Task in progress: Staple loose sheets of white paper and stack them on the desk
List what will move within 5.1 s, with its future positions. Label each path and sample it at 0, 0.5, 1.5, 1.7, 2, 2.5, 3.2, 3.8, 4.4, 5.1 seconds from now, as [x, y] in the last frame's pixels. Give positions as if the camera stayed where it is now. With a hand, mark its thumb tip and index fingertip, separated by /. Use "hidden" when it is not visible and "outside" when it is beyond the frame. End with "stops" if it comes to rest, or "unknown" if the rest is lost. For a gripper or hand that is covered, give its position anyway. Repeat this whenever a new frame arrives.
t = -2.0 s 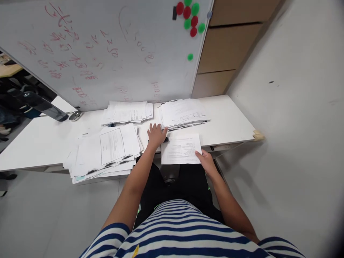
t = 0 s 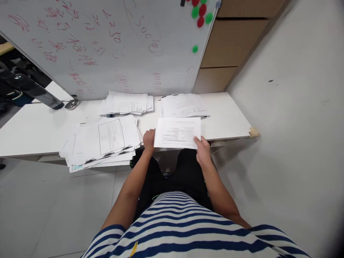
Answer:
black stapler: [158, 132] [154, 133] [160, 130] [160, 130] [160, 130] [159, 131] [169, 148] stops
white sheets with printed table: [177, 133] [133, 103] stops
white sheets with sparse text: [182, 105] [182, 105] [186, 105] [186, 105] [186, 105] [184, 108] [193, 121] [177, 120] [177, 123] [180, 126]
left hand: [160, 133]/[158, 131] [162, 134]/[158, 132] [163, 134]/[158, 131] [163, 134]/[158, 130] [163, 133]/[158, 131] [163, 133]/[158, 131] [170, 131]/[159, 116] [171, 124]/[166, 124] [172, 129]/[171, 127] [173, 132]/[172, 131]
right hand: [195, 136]/[193, 134] [143, 102]/[151, 97] [180, 113]/[182, 110] [179, 114]/[181, 110] [179, 114]/[180, 111] [182, 114]/[179, 113] [215, 123]/[212, 121] [188, 128]/[187, 125] [186, 133]/[184, 131] [193, 139]/[192, 134]

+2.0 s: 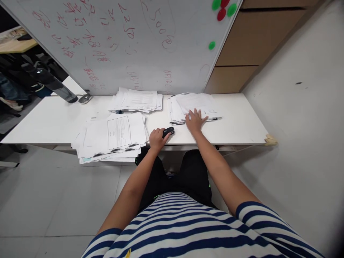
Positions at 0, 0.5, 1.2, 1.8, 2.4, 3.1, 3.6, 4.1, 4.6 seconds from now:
black stapler: [167, 131] [166, 132] [178, 156] [178, 156] [178, 156] [178, 156] [175, 142] [171, 137] [171, 140]
white sheets with sparse text: [196, 105] [193, 108] [203, 123] [186, 121] [185, 124] [188, 127] [197, 142] [192, 144] [186, 144]
left hand: [170, 133]/[165, 130] [169, 133]/[165, 130] [177, 132]/[167, 116] [179, 125]/[173, 124] [179, 130]/[179, 127] [180, 133]/[179, 132] [167, 131]/[164, 126] [170, 133]/[167, 130] [171, 136]/[169, 132]
right hand: [188, 115]/[189, 111] [191, 114]/[188, 113] [228, 128]/[224, 125] [197, 131]/[196, 126] [193, 135]/[192, 133] [201, 142]/[200, 136] [212, 148]/[211, 145] [208, 147]/[206, 144] [200, 143]/[199, 142]

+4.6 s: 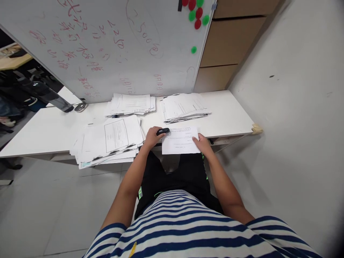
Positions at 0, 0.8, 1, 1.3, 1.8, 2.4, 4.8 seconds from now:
left hand: [166, 134]/[164, 130] [167, 120]/[163, 119] [169, 120]/[164, 119] [168, 121]/[165, 119] [165, 120]/[161, 119] [165, 121]/[161, 120] [167, 122]/[162, 116]
right hand: [193, 138]/[192, 137] [192, 129]/[192, 130] [192, 129]/[192, 130] [191, 128]/[191, 130] [192, 129]/[190, 129] [194, 131]/[193, 133] unknown

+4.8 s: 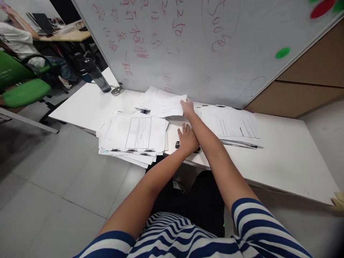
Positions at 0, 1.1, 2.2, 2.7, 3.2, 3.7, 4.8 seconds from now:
black stapler: [184, 146] [195, 143] stops
white sheets with blank back: [230, 124] [236, 124] [234, 123] [235, 124] [233, 124] [236, 174] [208, 153]
left hand: [198, 137]/[194, 127] [199, 149]/[200, 141] [195, 151]/[195, 139] [195, 151]/[195, 139] [195, 151]/[195, 140] [217, 161]/[213, 153] [197, 154]/[196, 150]

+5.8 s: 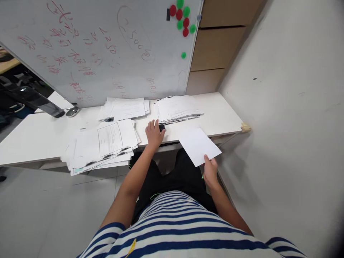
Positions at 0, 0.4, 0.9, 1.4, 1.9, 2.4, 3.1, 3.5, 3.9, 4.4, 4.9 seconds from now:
white sheets with blank back: [199, 145] [192, 145] [176, 146] [175, 143] [177, 135] [177, 136] [179, 137] [178, 139] [189, 137] [161, 121] [128, 109]
left hand: [165, 130]/[159, 122] [160, 134]/[158, 128] [160, 134]/[159, 129] [159, 124]/[159, 123] [156, 124]/[157, 121] [158, 124]/[159, 121] [157, 118]/[154, 117] [159, 134]/[156, 129] stops
right hand: [204, 154]/[204, 152] [204, 150]/[202, 148] [189, 147]/[187, 147] [188, 142]/[187, 143] [191, 135]/[190, 133] [189, 130]/[193, 135] [188, 132]/[188, 133] [193, 141]/[193, 142] [206, 141]/[206, 141] [180, 126]/[179, 128] [136, 108]/[138, 105]

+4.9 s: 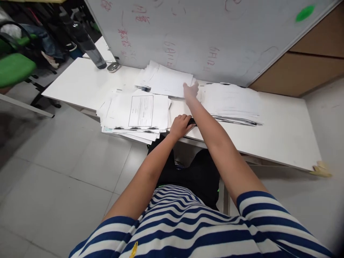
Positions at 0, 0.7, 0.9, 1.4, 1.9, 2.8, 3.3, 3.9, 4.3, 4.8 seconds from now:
black stapler: [191, 121] [190, 122] [190, 122] [194, 121] [194, 120] [194, 120] [193, 120] hidden hidden [198, 129]
white sheets with faint print: [232, 101] [232, 101] [232, 101] [232, 101] [233, 100] [235, 101] [236, 100] [218, 129] [215, 140] [239, 150]
left hand: [193, 124]/[191, 118] [193, 124]/[190, 119] [194, 124]/[190, 119] [194, 123]/[191, 117] [194, 123]/[191, 116] [193, 123]/[191, 116] [193, 122]/[191, 116] [176, 121]/[192, 115] [193, 137]/[189, 129] [205, 151]/[200, 142]
right hand: [179, 82]/[182, 80] [174, 91]/[174, 91] [175, 91]/[176, 89] [214, 103]/[225, 97] [221, 101]/[226, 102] [216, 104]/[220, 99] [225, 103]/[224, 100] [259, 143]/[245, 138] [258, 159]/[238, 147] [246, 167]/[243, 154]

